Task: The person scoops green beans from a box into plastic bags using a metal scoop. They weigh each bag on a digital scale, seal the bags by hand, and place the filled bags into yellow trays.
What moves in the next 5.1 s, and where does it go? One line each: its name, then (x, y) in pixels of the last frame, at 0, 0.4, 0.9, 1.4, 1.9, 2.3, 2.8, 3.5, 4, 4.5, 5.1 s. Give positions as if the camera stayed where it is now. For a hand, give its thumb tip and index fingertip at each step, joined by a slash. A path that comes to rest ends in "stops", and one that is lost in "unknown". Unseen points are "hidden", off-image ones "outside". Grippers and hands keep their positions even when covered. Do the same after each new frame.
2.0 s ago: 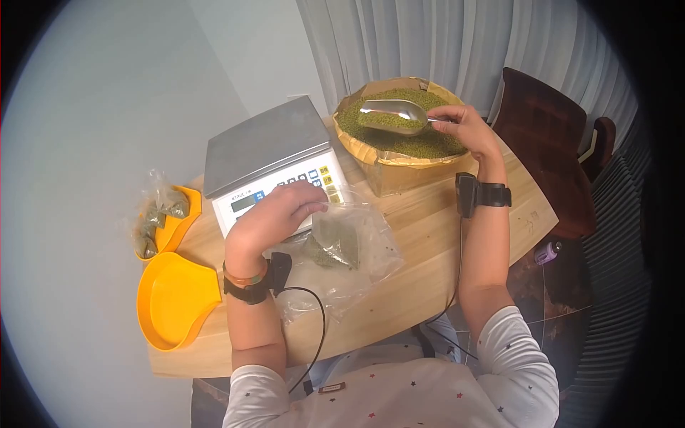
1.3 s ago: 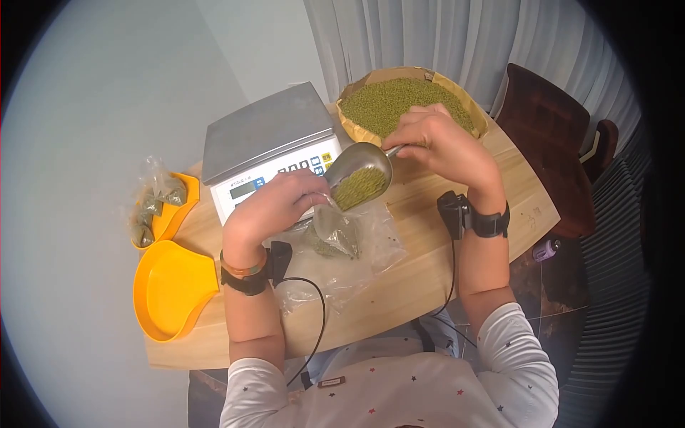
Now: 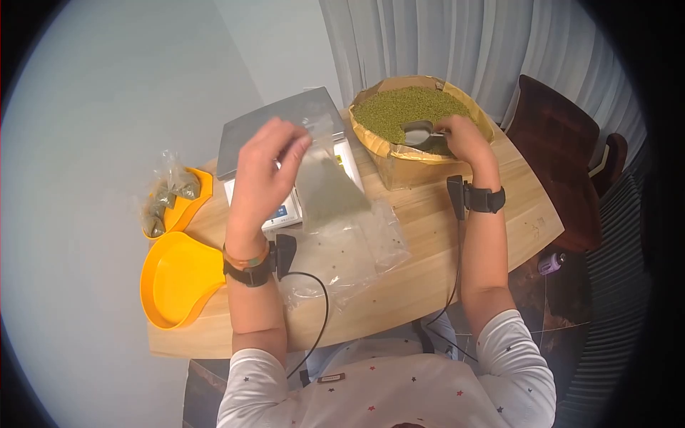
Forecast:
clear plastic bag: (327, 184) (284, 125) (270, 123) (259, 123) stops
left hand: (307, 145)/(304, 143) (260, 64)/(257, 65) (254, 92)/(252, 88) (282, 215)/(281, 215) (281, 252)/(282, 249) (280, 250)/(280, 248) (357, 122)/(355, 121) (340, 214)/(336, 213) (327, 244)/(322, 245) stops
right hand: (446, 136)/(437, 127) (386, 167)/(383, 162) (356, 223)/(354, 219) (303, 237)/(299, 234) (300, 238)/(296, 238) (304, 232)/(300, 233) (411, 118)/(411, 115) (396, 241)/(394, 238) (395, 239)/(397, 240) (374, 224)/(371, 223) (350, 221)/(352, 223)

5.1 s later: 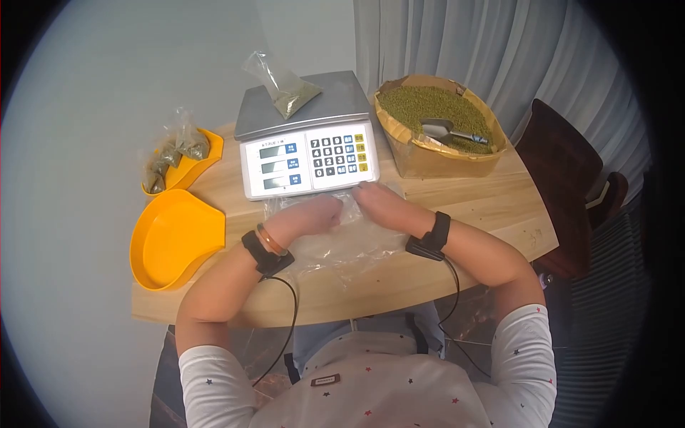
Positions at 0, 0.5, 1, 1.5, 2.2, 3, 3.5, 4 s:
clear plastic bag: (287, 90) (287, 89) (282, 85) (158, 149) (166, 159) stops
clear plastic bag: hidden hidden hidden hidden hidden (336, 220) (354, 226) (367, 203)
left hand: (334, 218)/(330, 218) (283, 74)/(265, 83) (272, 68)/(272, 78) (150, 129)/(152, 138) (161, 159)/(158, 170) (304, 214)/(290, 209) (361, 179)/(352, 180) (380, 176)/(365, 165)
right hand: (364, 200)/(365, 202) (377, 177)/(375, 172) (456, 101)/(455, 96) (418, 149)/(416, 143) (371, 198)/(368, 185) (386, 207)/(382, 202) (400, 189)/(391, 176) (468, 128)/(468, 122)

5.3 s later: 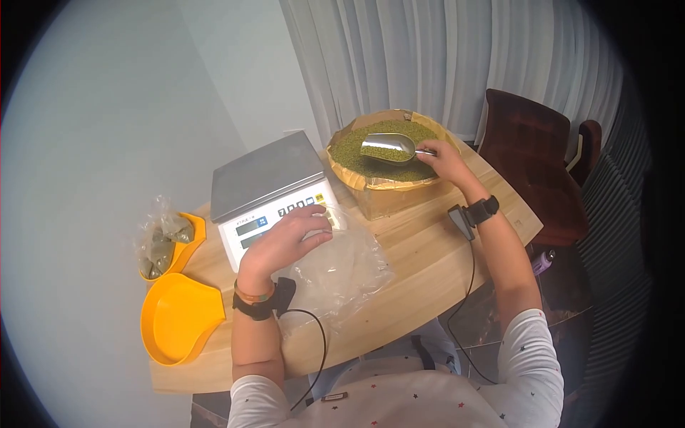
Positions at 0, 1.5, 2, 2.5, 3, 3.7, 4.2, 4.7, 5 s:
metal scoop: (394, 149) (405, 155) (397, 158) (395, 147) (362, 171) (354, 160) (390, 160) (393, 149) (393, 149)
left hand: (327, 238)/(327, 229) (308, 222)/(303, 213) (310, 227)/(309, 218) (310, 224)/(308, 215) (309, 223)/(308, 214) (307, 223)/(304, 217) (305, 223)/(303, 216) (303, 224)/(305, 217) (306, 226)/(309, 219)
right hand: (417, 157)/(417, 153) (426, 148)/(422, 148) (413, 163)/(412, 157) (417, 155)/(415, 150) (393, 165)/(385, 158) (388, 154)/(375, 147) (413, 157)/(402, 152) (410, 159)/(408, 152) (413, 158)/(412, 152)

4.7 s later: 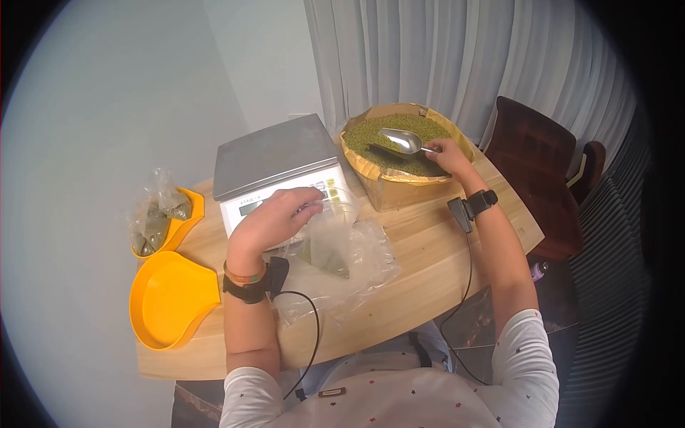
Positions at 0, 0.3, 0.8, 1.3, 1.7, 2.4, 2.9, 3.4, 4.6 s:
metal scoop: (407, 142) (407, 142) (386, 159) (354, 185) (388, 137) (402, 156) (402, 140) (382, 153) (411, 134)
right hand: (424, 155)/(423, 148) (428, 154)/(427, 148) (419, 160)/(412, 151) (396, 175)/(385, 162) (423, 141)/(417, 129) (418, 161)/(415, 153) (422, 150)/(420, 144) (414, 157)/(407, 149) (439, 138)/(430, 129)

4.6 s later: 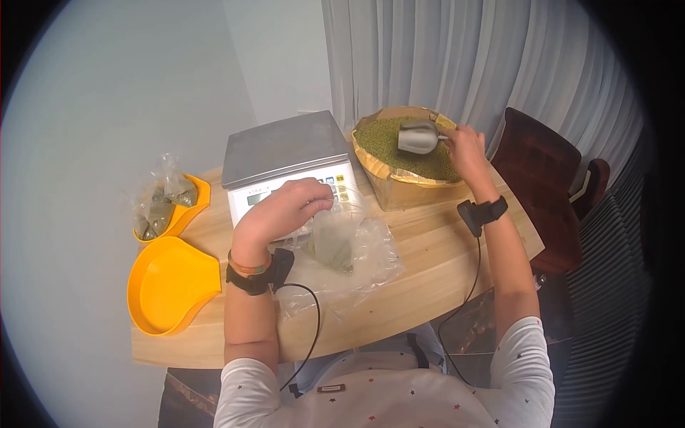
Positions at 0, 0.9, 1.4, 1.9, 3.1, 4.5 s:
metal scoop: (422, 137) (408, 146) (406, 140) (370, 181) (411, 159) (367, 182)
right hand: (448, 142)/(441, 133) (428, 159)/(426, 151) (431, 153)/(427, 144) (409, 172)/(399, 164) (432, 162)/(424, 155) (408, 174)/(396, 165)

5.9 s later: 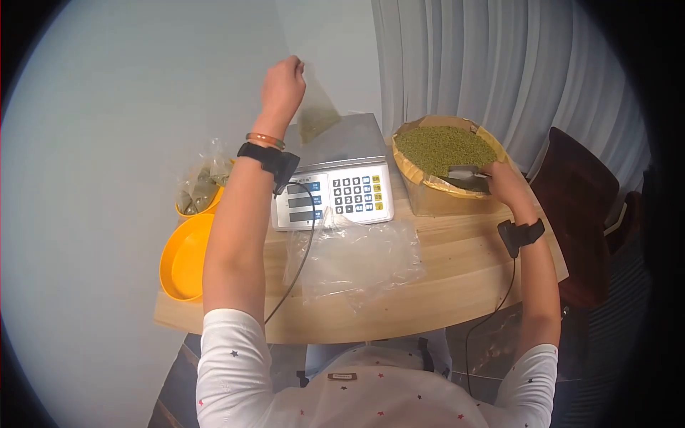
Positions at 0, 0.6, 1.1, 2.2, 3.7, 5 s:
clear plastic bag: (315, 110) (311, 131) (297, 133) (298, 130) (200, 182) (211, 186)
clear plastic bag: hidden hidden (355, 260) (382, 270) (389, 283) (390, 242)
left hand: (300, 66)/(298, 68) (309, 125)/(305, 122) (328, 230)/(320, 227) (302, 118)/(275, 109) (206, 179)/(206, 183) (388, 216)/(385, 208)
right hand: (490, 179)/(483, 172) (466, 177)/(462, 165) (377, 222)/(365, 198) (390, 242)/(388, 244) (391, 258)/(389, 258) (425, 226)/(418, 205)

